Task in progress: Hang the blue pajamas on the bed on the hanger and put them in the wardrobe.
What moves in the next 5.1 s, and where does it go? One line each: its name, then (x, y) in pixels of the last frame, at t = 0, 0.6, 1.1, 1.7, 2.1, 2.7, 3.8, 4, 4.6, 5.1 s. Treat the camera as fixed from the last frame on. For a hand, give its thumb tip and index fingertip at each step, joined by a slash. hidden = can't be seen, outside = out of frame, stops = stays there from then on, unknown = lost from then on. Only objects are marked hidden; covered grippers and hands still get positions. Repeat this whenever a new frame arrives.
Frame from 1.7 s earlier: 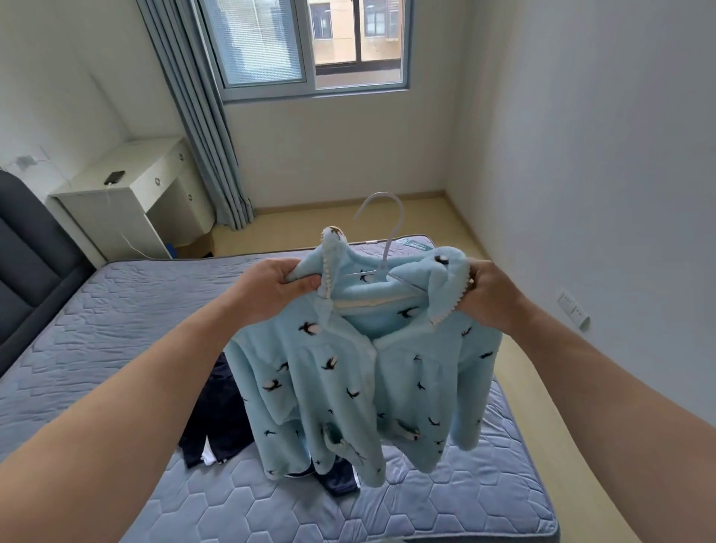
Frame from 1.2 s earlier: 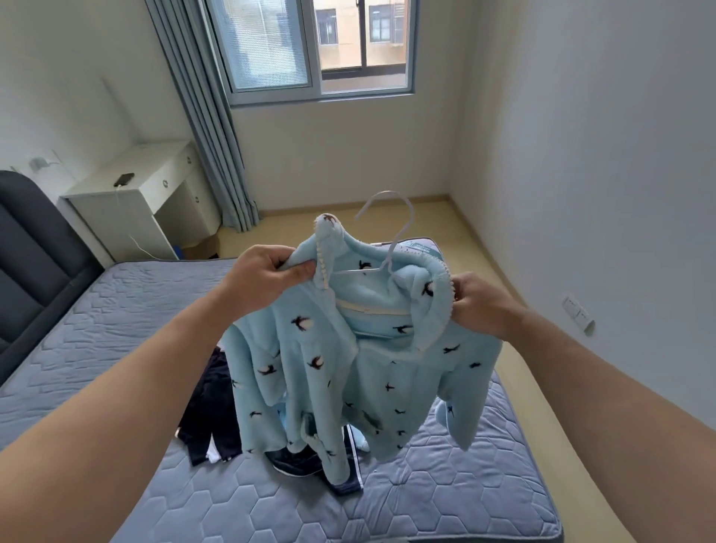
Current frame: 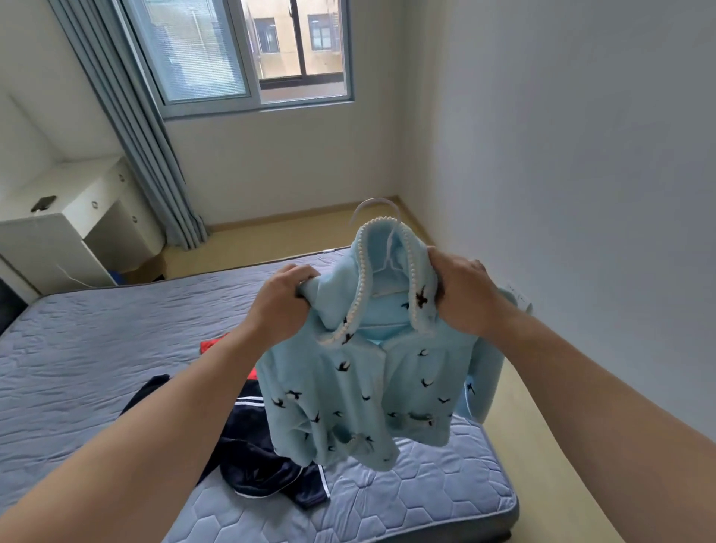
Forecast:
light blue pajama top on a white hanger: (380, 353) (423, 364) (453, 342) (524, 422) outside hidden hidden hidden hidden hidden
left hand: (293, 304)/(321, 287) (352, 303)/(366, 298) (383, 282)/(380, 282) (501, 333)/(520, 319) outside unknown
right hand: (438, 291)/(415, 262) (478, 292)/(468, 292) (519, 293)/(508, 291) (657, 430)/(635, 405) outside unknown

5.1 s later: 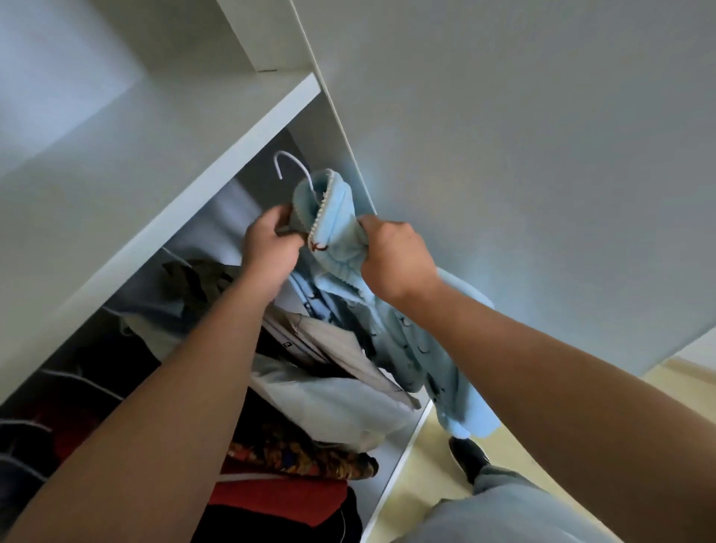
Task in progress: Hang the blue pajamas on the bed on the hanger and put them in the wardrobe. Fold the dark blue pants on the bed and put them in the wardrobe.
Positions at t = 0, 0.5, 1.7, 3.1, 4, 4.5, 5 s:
light blue pajama top on a white hanger: (375, 308) (304, 244) (257, 238) (259, 289) hidden hidden hidden
left hand: (305, 234)/(307, 208) (268, 192)/(273, 198) (213, 192)/(200, 186) (375, 269)/(378, 258) unknown
right hand: (384, 253)/(364, 235) (330, 244)/(316, 227) (296, 234)/(287, 231) (456, 262)/(450, 294) unknown

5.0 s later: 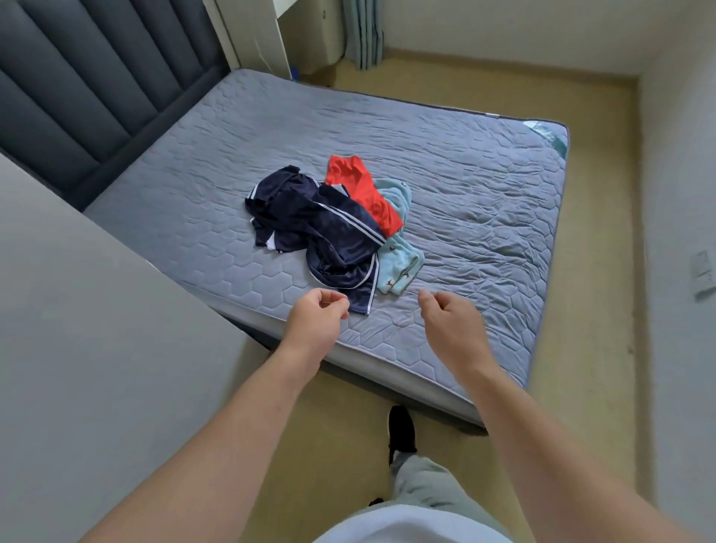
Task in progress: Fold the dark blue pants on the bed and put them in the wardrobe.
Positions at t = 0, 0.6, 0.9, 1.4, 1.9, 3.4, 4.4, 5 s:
dark blue pants with white side stripes: (345, 243) (345, 243) (345, 243) (345, 243) (340, 239) (334, 185) (348, 166) (373, 190)
left hand: (341, 298)/(345, 301) (316, 234)/(317, 236) (303, 241)/(304, 243) (315, 254)/(317, 254) (310, 255)/(313, 255) (307, 163)/(321, 156) (358, 29)/(352, 49) (350, 93)/(354, 99)
right hand: (423, 287)/(437, 320) (365, 229)/(363, 240) (349, 245)/(345, 252) (352, 246)/(356, 246) (354, 238)/(360, 249) (321, 96)/(323, 91) (346, 162)/(341, 148) (385, 120)/(384, 128)

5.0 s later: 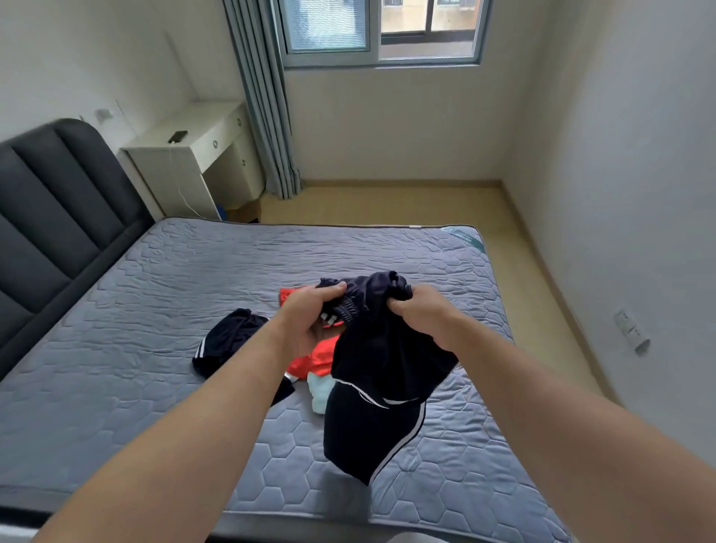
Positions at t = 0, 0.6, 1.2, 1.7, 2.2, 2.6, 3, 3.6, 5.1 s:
dark blue pants with white side stripes: (380, 364) (372, 358) (395, 324) (422, 309) (419, 290) (424, 264) (431, 260) (442, 274) (442, 266)
left hand: (350, 288)/(353, 290) (391, 247)/(385, 213) (361, 206)/(370, 195) (355, 170)/(368, 175) (380, 143)/(387, 131) (367, 124)/(360, 110) (360, 126)/(362, 107) (412, 134)/(385, 151) (404, 179)/(399, 176)
right hand: (387, 303)/(387, 310) (362, 278)/(396, 265) (459, 234)/(443, 221) (528, 211)/(507, 210) (471, 228)/(493, 199) (538, 135)/(540, 112) (533, 125)/(560, 115) (545, 148)/(543, 159) (508, 191)/(511, 187)

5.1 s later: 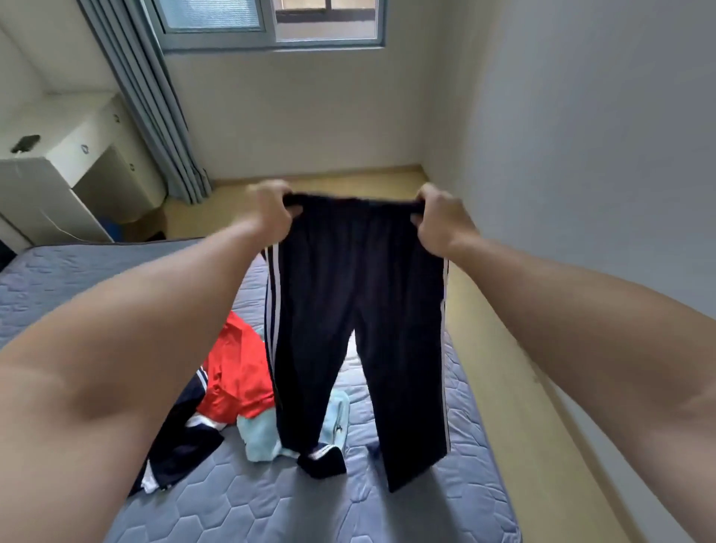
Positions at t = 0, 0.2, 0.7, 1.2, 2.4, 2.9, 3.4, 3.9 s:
dark blue pants with white side stripes: (356, 308) (360, 226) (370, 249) (373, 394) (376, 491) (391, 474) (376, 458) (394, 465)
left hand: (297, 210)/(291, 205) (293, 132)/(291, 127) (310, 213)/(309, 207) (321, 414)/(323, 404) outside outside outside outside
right hand: (416, 215)/(419, 208) (436, 141)/(438, 131) (436, 214)/(438, 208) (435, 381)/(431, 381) outside (472, 474)/(463, 472) (422, 444)/(421, 446) (383, 460)/(351, 457)

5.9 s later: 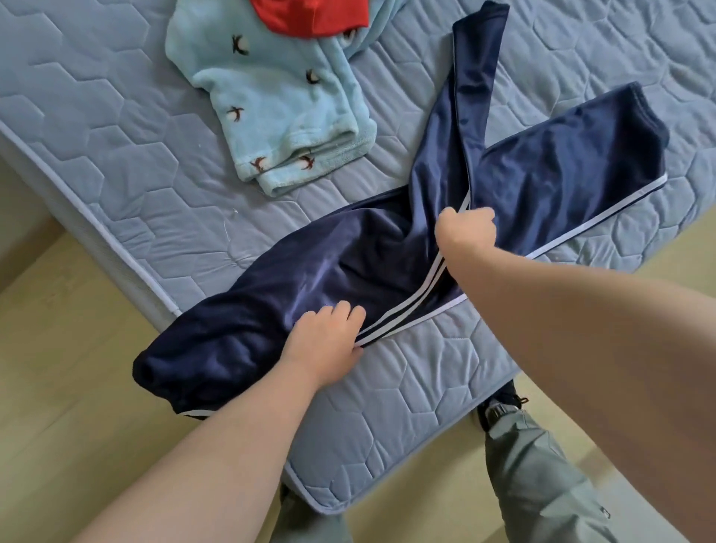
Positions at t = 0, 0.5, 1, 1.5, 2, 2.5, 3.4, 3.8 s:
dark blue pants with white side stripes: (386, 257) (425, 242) (471, 228) (481, 235) (509, 226) (519, 227) (538, 221) (545, 220)
left hand: (359, 345)/(351, 325) (392, 318)/(381, 311) (459, 228)/(437, 214) (470, 182)/(467, 169) (533, 149)/(502, 150) (604, 112)/(577, 132) (669, 93)/(654, 96) (667, 106)/(658, 100)
right hand: (452, 215)/(470, 219) (530, 204)/(534, 218) (588, 191)/(586, 200) (655, 184)/(663, 180) (688, 145)/outside (673, 146)/(683, 176) (689, 164)/(697, 170) (694, 155)/(692, 162)

